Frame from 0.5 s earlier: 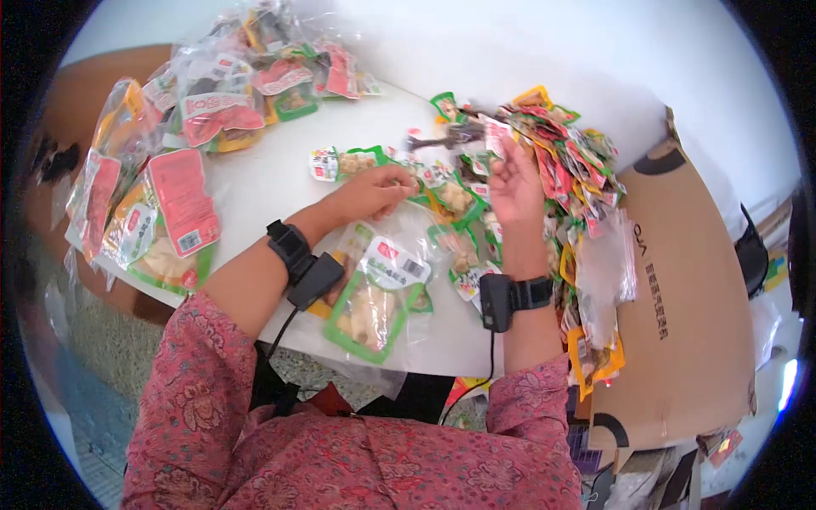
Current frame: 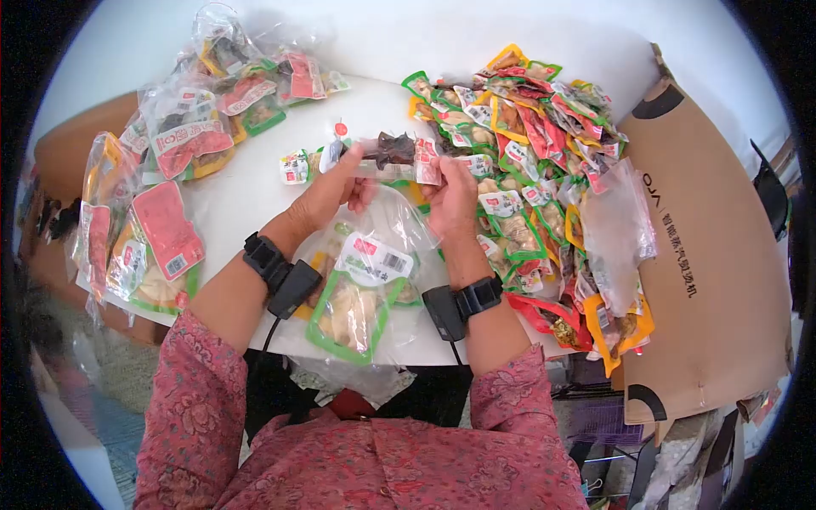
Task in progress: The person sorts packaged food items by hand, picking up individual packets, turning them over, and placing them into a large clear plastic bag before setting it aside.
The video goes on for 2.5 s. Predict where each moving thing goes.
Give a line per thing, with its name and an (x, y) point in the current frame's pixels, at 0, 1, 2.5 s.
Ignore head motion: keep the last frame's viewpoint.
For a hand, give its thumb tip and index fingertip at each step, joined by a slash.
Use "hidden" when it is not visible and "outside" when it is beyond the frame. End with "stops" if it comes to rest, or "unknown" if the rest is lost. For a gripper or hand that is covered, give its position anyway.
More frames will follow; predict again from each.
clear packet of dark meat with red and white label: (388, 153) (385, 153) (428, 174)
large clear plastic bag holding green and yellow food packets: (363, 278) (355, 279) (363, 312)
left hand: (361, 152)/(380, 180) (347, 135)/(372, 140) (399, 224)/(406, 213)
right hand: (448, 158)/(439, 161) (420, 169)/(420, 149) (451, 155)/(427, 155)

